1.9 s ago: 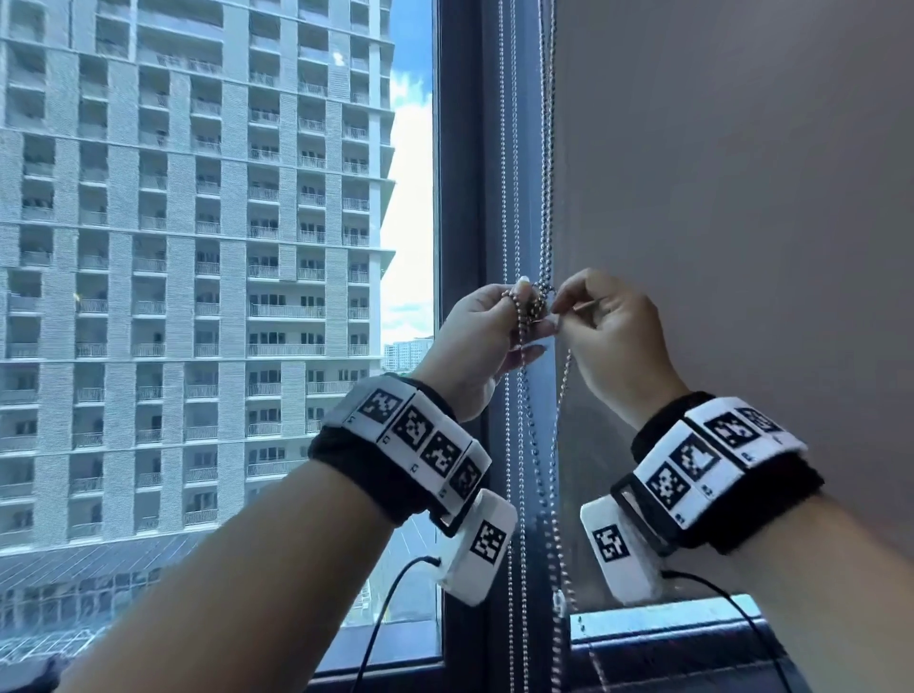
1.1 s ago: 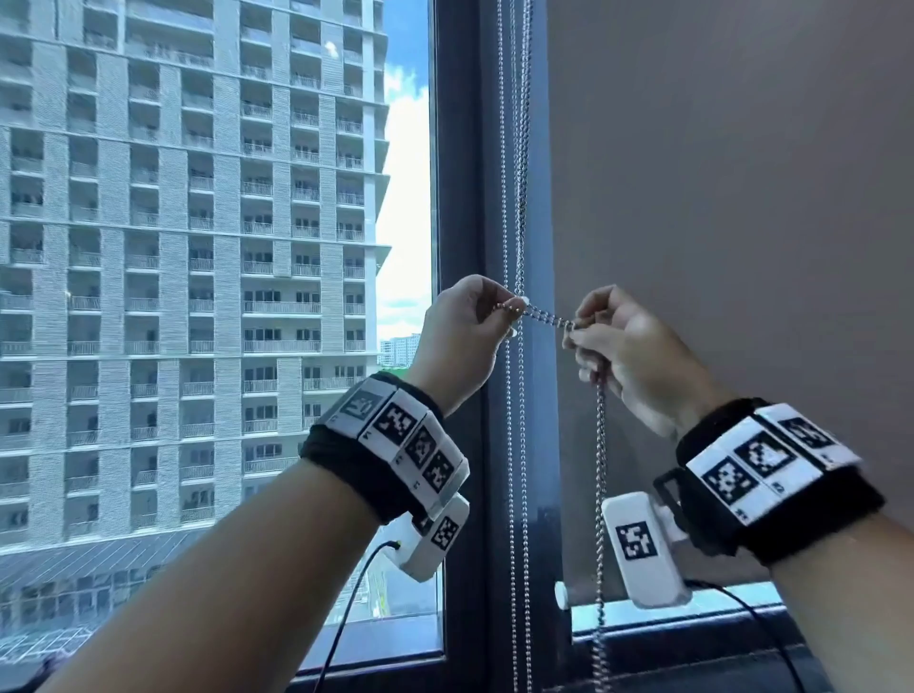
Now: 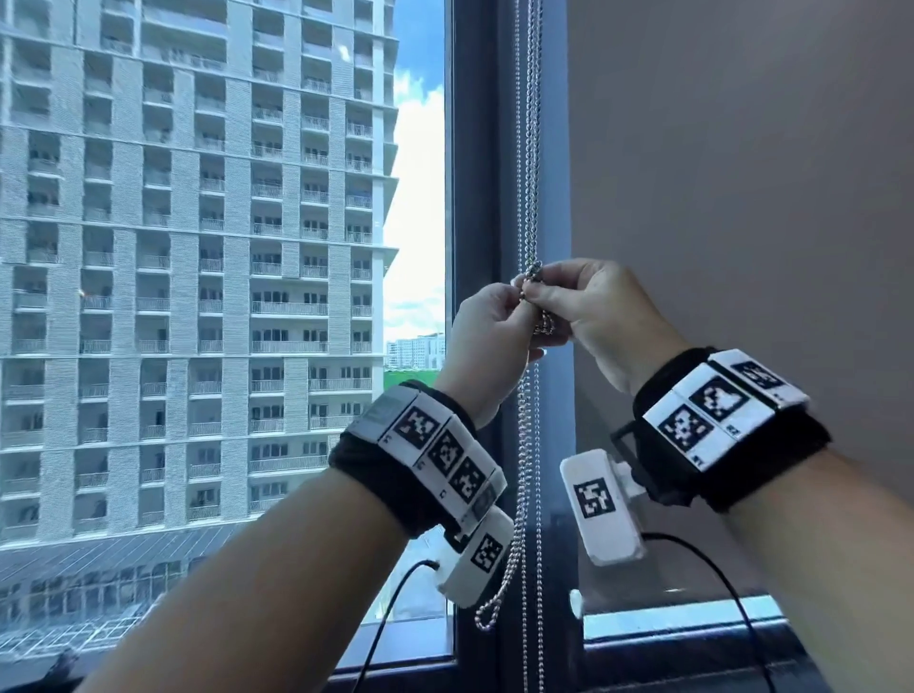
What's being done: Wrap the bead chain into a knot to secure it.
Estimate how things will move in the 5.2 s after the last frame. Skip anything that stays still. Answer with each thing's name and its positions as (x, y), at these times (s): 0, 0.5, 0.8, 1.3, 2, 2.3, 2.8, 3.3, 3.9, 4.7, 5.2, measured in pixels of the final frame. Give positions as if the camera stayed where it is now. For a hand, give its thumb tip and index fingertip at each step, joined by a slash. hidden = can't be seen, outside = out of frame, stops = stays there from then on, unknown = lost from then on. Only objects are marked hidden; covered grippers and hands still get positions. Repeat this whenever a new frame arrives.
silver bead chain: (538, 300) (536, 297) (551, 295) (543, 294) (549, 299) (550, 289) (536, 307) (544, 317) (511, 310) (528, 333) (577, 317)
left hand: (532, 296)/(547, 309) (524, 280)/(526, 301) (541, 297)/(549, 299) (531, 277)/(541, 287) (541, 290)/(548, 302) (546, 267)/(558, 283) (525, 299)/(531, 311) (532, 305)/(530, 314) (503, 294)/(503, 301) (543, 304)/(551, 306) (577, 311)/(570, 283)
right hand: (522, 287)/(516, 287) (533, 288)/(531, 277) (556, 295)/(549, 277) (539, 290)/(551, 278) (555, 284)/(553, 273) (565, 271)/(566, 267) (577, 282)/(555, 313) (620, 364)/(558, 404) (632, 336)/(611, 428) (478, 623)/(525, 655) (553, 487)/(576, 480)

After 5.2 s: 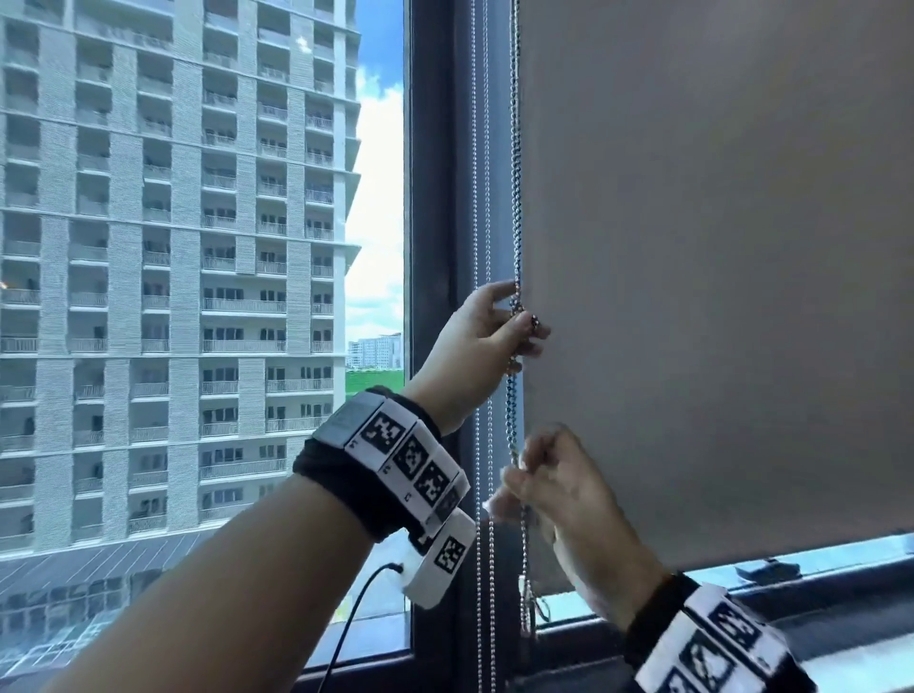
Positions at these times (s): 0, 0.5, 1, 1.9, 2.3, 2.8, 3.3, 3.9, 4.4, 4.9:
silver bead chain: (523, 319) (544, 313) (516, 270) (505, 277) (499, 279) (498, 287) (501, 298) (514, 295) (506, 306) (501, 311)
left hand: (524, 312)/(519, 286) (511, 332)/(537, 300) (517, 271)/(521, 286) (499, 268)/(521, 277) (497, 257)/(509, 267) (500, 264)/(514, 273) (499, 271)/(508, 284) (505, 279)/(506, 302) (490, 287)/(488, 302) (488, 301)/(489, 316)
right hand: (499, 477)/(521, 470) (572, 364)/(568, 365) (576, 321)/(550, 323) (514, 261)/(491, 242) (504, 263)/(510, 246) (511, 262)/(534, 237) (518, 276)/(490, 255) (533, 250)/(529, 252) (519, 291)/(526, 341) (500, 459)/(541, 494)

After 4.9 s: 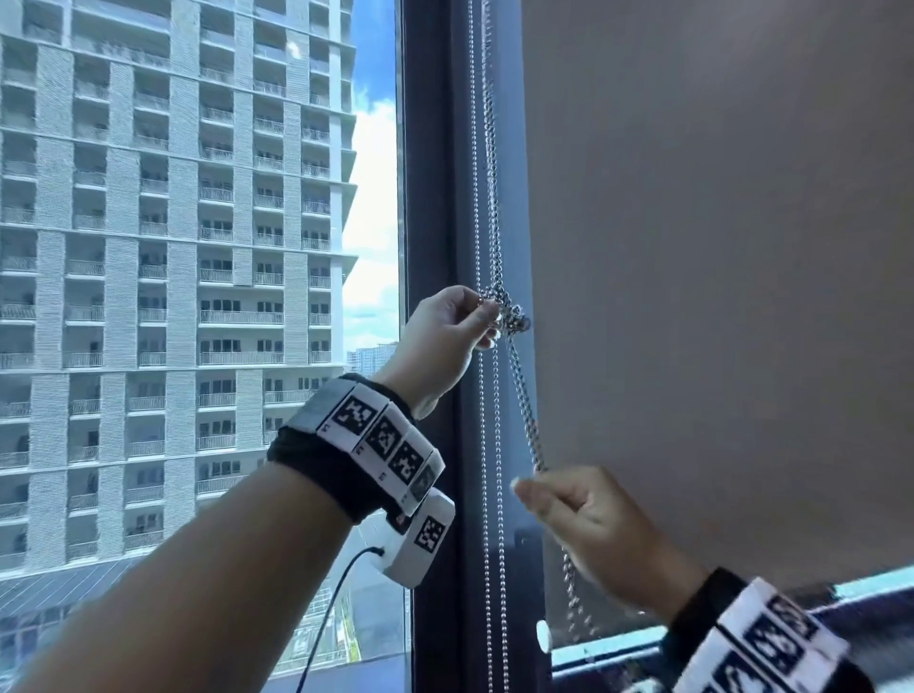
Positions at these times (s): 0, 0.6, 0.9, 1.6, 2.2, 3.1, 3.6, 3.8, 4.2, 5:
silver bead chain: (510, 314) (530, 319) (536, 324) (518, 308) (493, 271) (515, 231) (513, 236) (517, 239) (511, 265) (515, 254)
left hand: (494, 304)/(496, 321) (528, 307)/(544, 318) (532, 310)/(546, 318) (526, 340)/(530, 304) (520, 270)/(519, 272) (510, 234)/(506, 236) (504, 245)/(502, 232) (509, 248)/(496, 229) (521, 254)/(528, 244) (530, 230)/(534, 209)
right hand: (515, 492)/(564, 532) (491, 534)/(533, 582) (518, 442)/(527, 402) (586, 327)/(581, 311) (536, 284)/(526, 264) (525, 238)/(516, 216) (508, 244)/(519, 217) (514, 240)/(525, 215) (520, 235)/(520, 213) (545, 211)/(539, 205)

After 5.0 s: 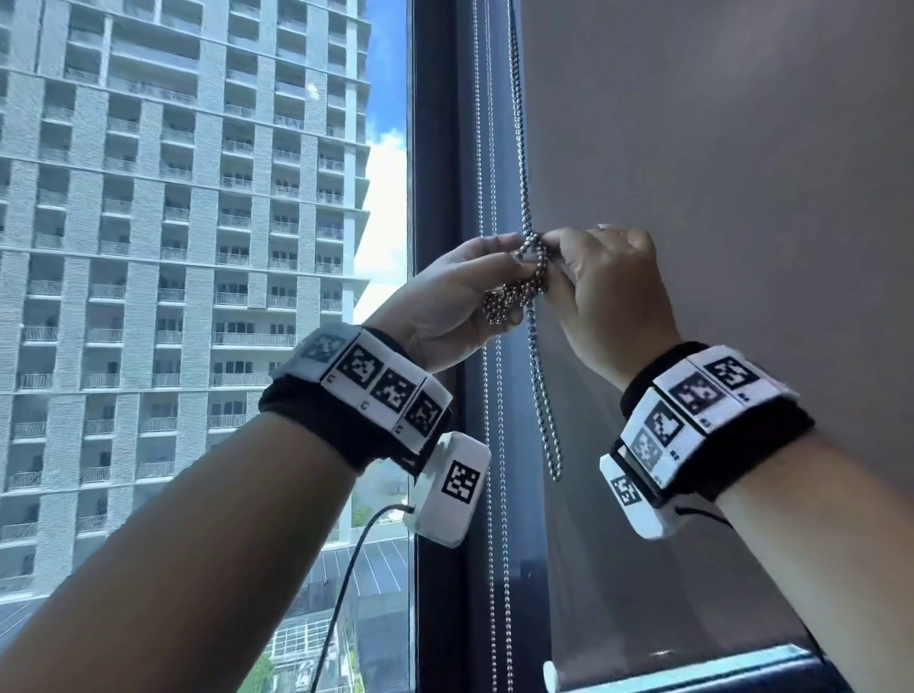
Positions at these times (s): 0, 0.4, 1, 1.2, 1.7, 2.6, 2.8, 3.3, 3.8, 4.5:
silver bead chain: (517, 293) (523, 290) (519, 312) (527, 311) (541, 294) (535, 325) (527, 327) (534, 329) (508, 337) (491, 350)
left hand: (531, 271)/(535, 250) (530, 270)/(522, 251) (543, 288)/(534, 285) (540, 292)/(538, 290) (529, 296)/(527, 304) (546, 340)/(543, 318) (544, 345)/(538, 331) (524, 338)/(536, 374) (517, 390)/(532, 432) (487, 470)/(487, 459)
right hand: (545, 253)/(539, 246) (550, 258)/(552, 262) (538, 282)/(543, 252) (552, 265)/(538, 265) (625, 252)/(568, 321) (530, 456)/(557, 508) (516, 479)/(538, 511) (530, 579)/(495, 536) (530, 573)/(511, 553) (489, 473)/(484, 471)

